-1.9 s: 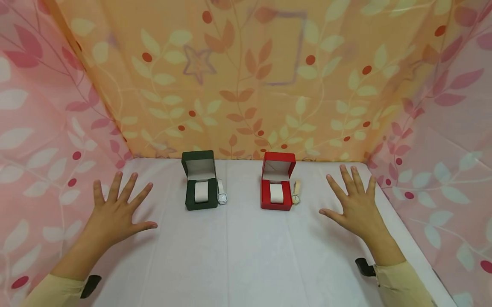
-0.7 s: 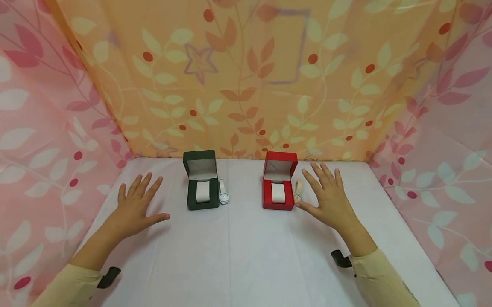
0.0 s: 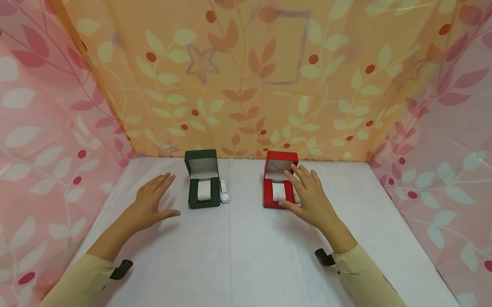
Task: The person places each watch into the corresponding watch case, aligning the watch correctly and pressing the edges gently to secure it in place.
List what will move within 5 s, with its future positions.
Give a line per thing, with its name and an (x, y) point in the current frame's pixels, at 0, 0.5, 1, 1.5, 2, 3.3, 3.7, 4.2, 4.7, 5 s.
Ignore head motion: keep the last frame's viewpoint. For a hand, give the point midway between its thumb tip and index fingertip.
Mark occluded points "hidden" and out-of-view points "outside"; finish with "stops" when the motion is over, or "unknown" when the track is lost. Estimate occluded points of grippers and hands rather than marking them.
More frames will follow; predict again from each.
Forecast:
left hand: (175, 196) (182, 193) (188, 189) (194, 187) (197, 188) (201, 192) stops
right hand: (282, 188) (269, 189) (256, 187) (244, 188) (234, 189) (225, 194) stops

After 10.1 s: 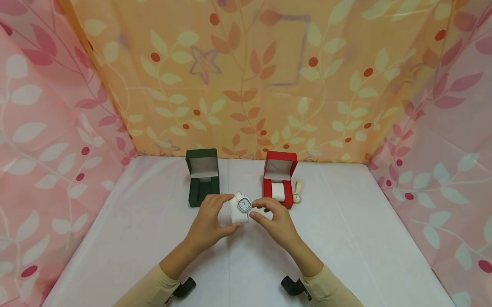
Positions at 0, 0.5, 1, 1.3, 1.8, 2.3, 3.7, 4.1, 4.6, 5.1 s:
white watch with square face: (244, 205) (243, 202) (245, 202) (246, 200) (245, 200) (243, 202) (249, 213) stops

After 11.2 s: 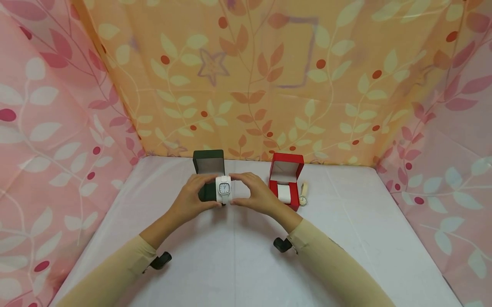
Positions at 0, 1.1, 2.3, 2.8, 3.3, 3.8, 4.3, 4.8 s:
white watch with square face: (224, 188) (215, 178) (212, 177) (211, 178) (211, 180) (211, 182) stops
white watch cushion: (223, 189) (215, 179) (211, 178) (210, 179) (210, 181) (210, 183) stops
left hand: (217, 191) (209, 182) (205, 180) (204, 181) (204, 182) (204, 184) stops
right hand: (228, 190) (219, 180) (215, 178) (214, 179) (213, 181) (213, 183) stops

